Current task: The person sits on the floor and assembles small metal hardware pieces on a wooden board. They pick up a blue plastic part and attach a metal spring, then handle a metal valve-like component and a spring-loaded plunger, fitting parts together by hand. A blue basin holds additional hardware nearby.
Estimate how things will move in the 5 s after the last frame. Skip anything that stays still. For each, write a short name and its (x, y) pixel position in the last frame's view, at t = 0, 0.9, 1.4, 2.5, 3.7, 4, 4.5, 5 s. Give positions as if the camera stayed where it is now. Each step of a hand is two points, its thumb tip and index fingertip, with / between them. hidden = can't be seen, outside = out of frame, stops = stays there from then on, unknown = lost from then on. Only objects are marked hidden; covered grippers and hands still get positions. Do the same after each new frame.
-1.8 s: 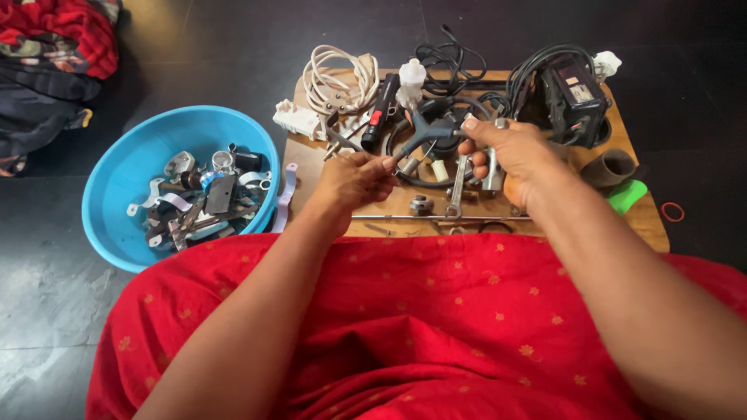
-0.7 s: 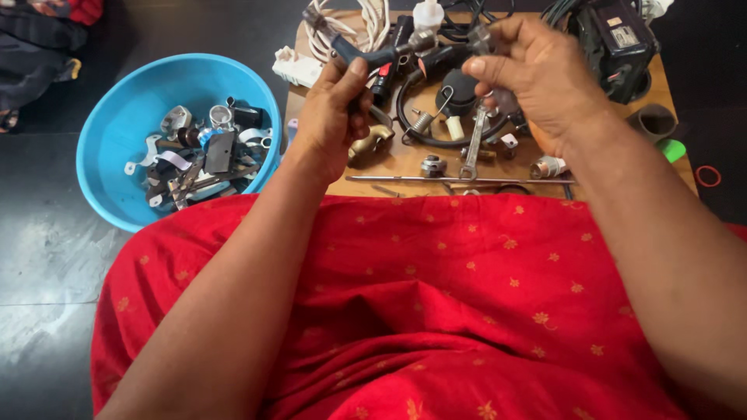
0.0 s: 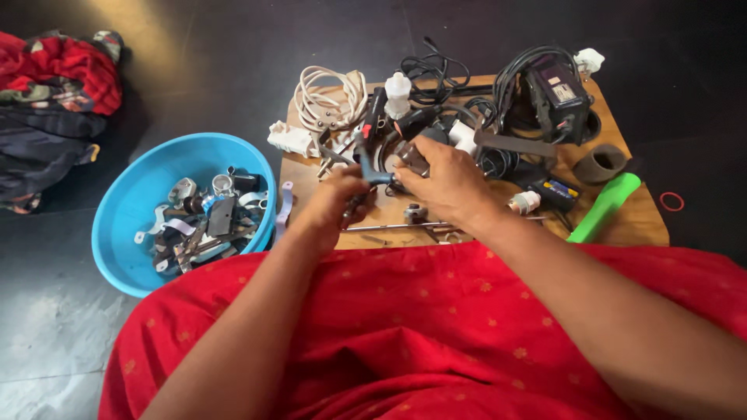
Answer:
blue Y-shaped socket wrench: (369, 177) (355, 167) (358, 171) (357, 176) (370, 186) stops
silver tubular socket spanner: (418, 161) (434, 162) (433, 173) (432, 150) (408, 197) (414, 204) (403, 202) (403, 198)
left hand: (372, 184)/(367, 170) (356, 157)/(353, 179) (362, 163)/(357, 182) (356, 161)/(360, 185) (380, 176)/(382, 198) (383, 178)/(388, 194) (379, 179)/(381, 202) (382, 179)/(386, 198)
right hand: (396, 171)/(409, 161) (416, 177)/(422, 157) (420, 186)/(422, 164) (415, 147)/(427, 139) (390, 199)/(410, 186) (397, 187)/(405, 212) (394, 212)/(407, 216) (388, 206)/(399, 187)

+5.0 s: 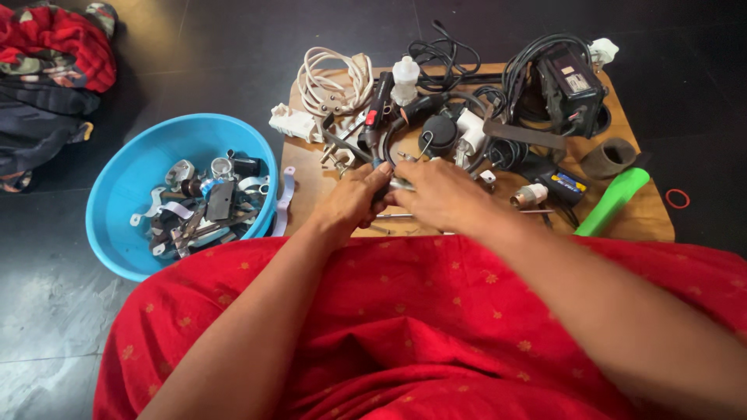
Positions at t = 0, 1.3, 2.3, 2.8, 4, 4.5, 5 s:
blue Y-shaped socket wrench: (379, 173) (381, 175) (385, 177) (386, 179) (354, 161) (360, 170) (369, 175)
silver tubular socket spanner: (407, 186) (418, 190) (411, 197) (418, 196) (432, 158) (432, 161) (424, 180)
left hand: (386, 165)/(390, 186) (386, 166)/(387, 187) (397, 175)/(401, 186) (393, 164)/(396, 176) (372, 148)/(365, 167) (382, 163)/(377, 176) (393, 177)/(387, 184)
right hand: (392, 194)/(404, 175) (404, 200)/(411, 187) (394, 213)/(409, 206) (394, 210)/(413, 204) (419, 174)/(425, 149) (422, 173)/(422, 144) (411, 196)/(426, 170)

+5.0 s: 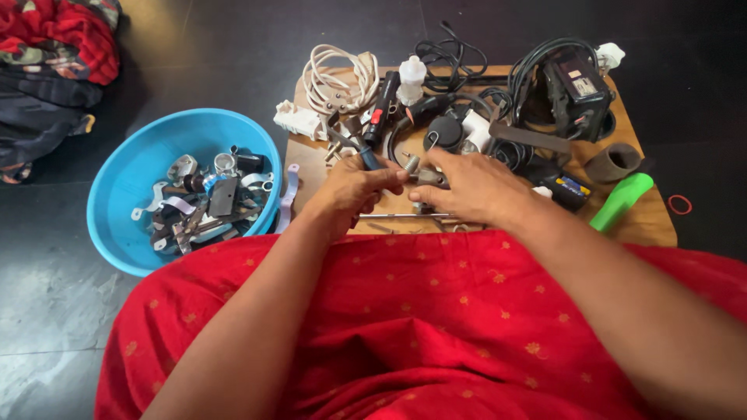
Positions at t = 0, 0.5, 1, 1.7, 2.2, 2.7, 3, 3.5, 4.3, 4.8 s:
silver tubular socket spanner: (432, 177) (426, 183) (418, 183) (421, 178) (415, 191) (408, 189) (411, 186) (412, 198) (415, 191) (418, 187)
left hand: (402, 173)/(395, 181) (405, 176)/(395, 184) (403, 174)/(400, 187) (392, 159)/(388, 190) (391, 158)/(394, 184) (390, 160)/(393, 183) (390, 157)/(393, 184) (396, 162)/(396, 191) (380, 149)/(384, 179) (392, 154)/(393, 179)
right hand: (418, 193)/(434, 168) (405, 189)/(424, 165) (403, 193)/(418, 171) (408, 185)/(427, 163) (407, 196)/(422, 185) (402, 183)/(412, 183) (397, 196)/(415, 177) (403, 181)/(410, 193) (376, 197)/(400, 154) (403, 198)/(415, 190)

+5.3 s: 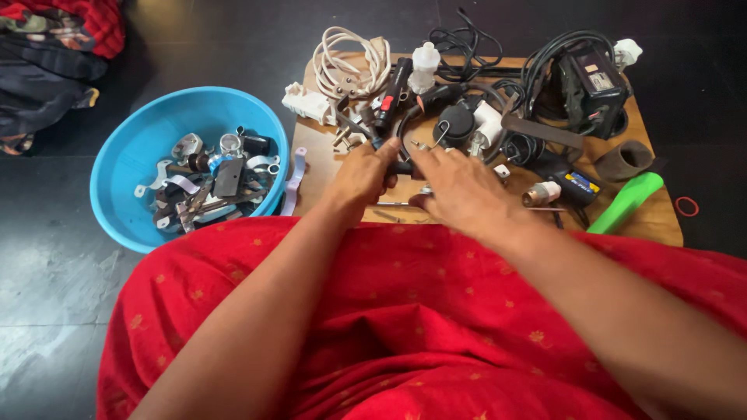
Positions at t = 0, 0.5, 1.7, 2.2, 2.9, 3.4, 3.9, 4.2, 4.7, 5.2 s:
silver tubular socket spanner: (419, 171) (425, 180) (431, 184) (431, 177) stops
left hand: (397, 139)/(398, 166) (411, 150)/(405, 174) (407, 150)/(404, 176) (402, 145)/(403, 172) stops
right hand: (422, 191)/(418, 152) (420, 191)/(436, 179) (421, 172)/(434, 176) (418, 182)/(436, 163) (417, 175)/(436, 161) (419, 177)/(438, 170) (422, 169)/(438, 173) (421, 172)/(437, 177) (415, 175)/(436, 167) (417, 182)/(439, 163)

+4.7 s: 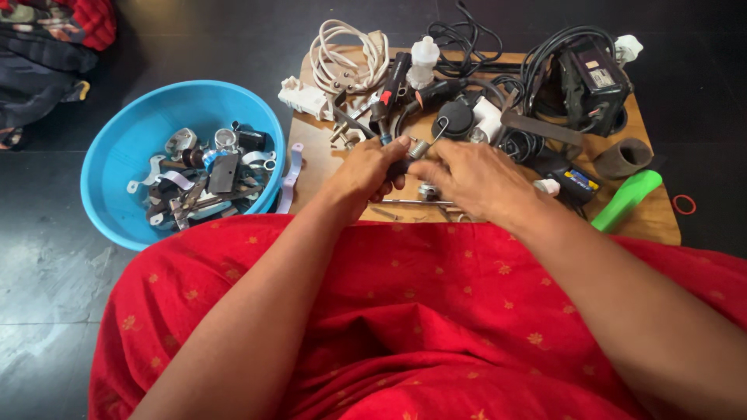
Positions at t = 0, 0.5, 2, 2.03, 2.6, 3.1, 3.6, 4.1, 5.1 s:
blue Y-shaped socket wrench: (390, 159) (390, 160) (401, 111) (404, 112) (390, 150) (386, 150) (362, 132) (389, 155) (382, 155)
silver tubular socket spanner: (430, 171) (432, 170) (455, 183) (456, 183) (457, 202) (472, 171) (469, 128) (441, 148) (435, 160)
left hand: (407, 138)/(405, 165) (404, 137)/(406, 164) (402, 108)/(416, 114) (404, 114)/(414, 120) (386, 164)/(384, 145) (401, 164)/(379, 163) (369, 125)/(375, 141) (391, 174)/(394, 158) (390, 171)/(397, 155)
right hand: (414, 169)/(435, 162) (415, 177)/(438, 157) (416, 153)/(414, 156) (419, 150)/(417, 156) (413, 173)/(415, 183) (440, 129)/(442, 143) (461, 103)/(454, 102) (430, 163)/(426, 135) (429, 174)/(426, 146)

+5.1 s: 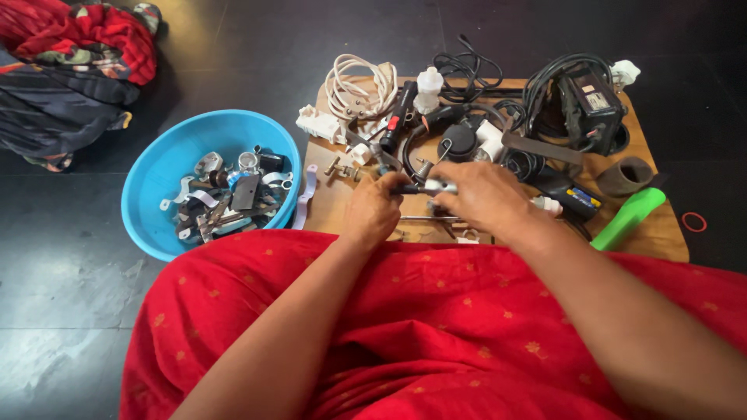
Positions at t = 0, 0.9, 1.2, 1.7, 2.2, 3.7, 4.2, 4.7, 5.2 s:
blue Y-shaped socket wrench: (392, 182) (396, 179) (401, 184) (402, 186) (408, 186) (389, 180) (391, 182) (401, 188) (405, 194)
silver tubular socket spanner: (441, 187) (444, 186) (444, 195) (440, 197) (441, 200) (483, 187) (458, 185) (449, 193) (455, 200)
left hand: (399, 197)/(406, 182) (418, 188)/(410, 178) (424, 196)/(423, 185) (425, 198)/(425, 192) (417, 185)/(400, 163) (401, 169)/(397, 185) (409, 175)/(401, 191) (421, 184)/(414, 196) (428, 190)/(426, 199)
right hand: (436, 199)/(433, 174) (438, 199)/(437, 176) (433, 188)/(438, 208) (430, 206)/(446, 198) (431, 207)/(444, 205) (464, 205)/(467, 189) (458, 203)/(450, 174) (445, 205)/(439, 188) (435, 182)/(443, 192)

